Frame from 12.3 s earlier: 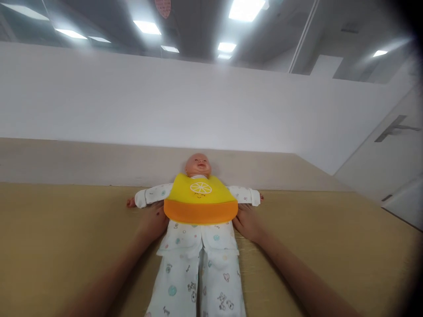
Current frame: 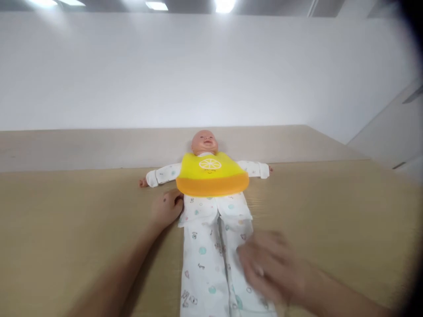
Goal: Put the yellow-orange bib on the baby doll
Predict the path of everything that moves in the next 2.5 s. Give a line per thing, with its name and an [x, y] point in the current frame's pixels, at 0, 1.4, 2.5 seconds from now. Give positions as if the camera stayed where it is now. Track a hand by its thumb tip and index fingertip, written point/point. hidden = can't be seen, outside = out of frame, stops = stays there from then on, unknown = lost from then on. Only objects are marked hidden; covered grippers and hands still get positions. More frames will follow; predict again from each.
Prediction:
yellow-orange silicone bib: [211, 173] [211, 173] [224, 241]
baby doll in white pajamas: [213, 203] [211, 196] [227, 241]
left hand: [178, 200]/[182, 203] [188, 143]/[193, 150] [197, 188]/[197, 167]
right hand: [247, 258]/[251, 270] [218, 136]/[212, 145] [242, 155]/[228, 157]

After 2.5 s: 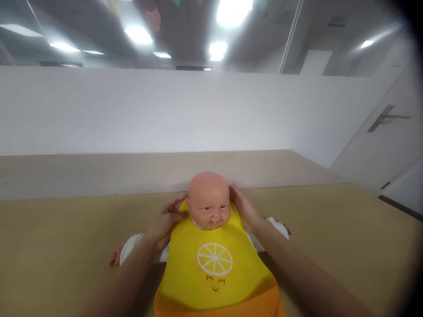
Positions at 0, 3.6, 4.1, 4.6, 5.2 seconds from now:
yellow-orange silicone bib: [215, 275] [221, 308] [218, 308] stops
baby doll in white pajamas: [215, 273] [211, 280] [212, 278] [212, 283] [212, 275]
left hand: [190, 217]/[191, 195] [201, 252]/[200, 258] [191, 257]/[200, 261] [191, 247]/[199, 231] [189, 242]/[195, 230]

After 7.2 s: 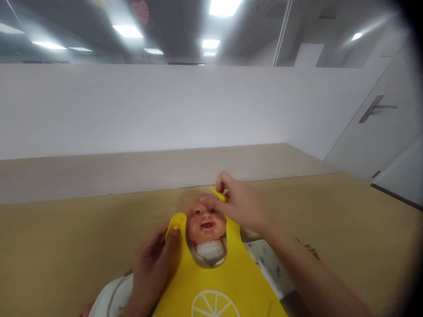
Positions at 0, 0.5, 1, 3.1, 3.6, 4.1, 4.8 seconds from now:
yellow-orange silicone bib: [217, 292] [217, 296] [217, 298] [370, 245] stops
baby doll in white pajamas: [210, 255] [210, 255] [210, 255] [210, 255] [210, 255] [232, 316] [240, 285]
left hand: [177, 232]/[176, 225] [179, 241]/[181, 233] [182, 246]/[185, 238] unknown
right hand: [206, 197]/[222, 194] [186, 242]/[182, 236] [196, 238]/[181, 244] [257, 226]/[250, 225] [227, 208]/[218, 226] [233, 199]/[216, 218] [231, 153]/[211, 168]

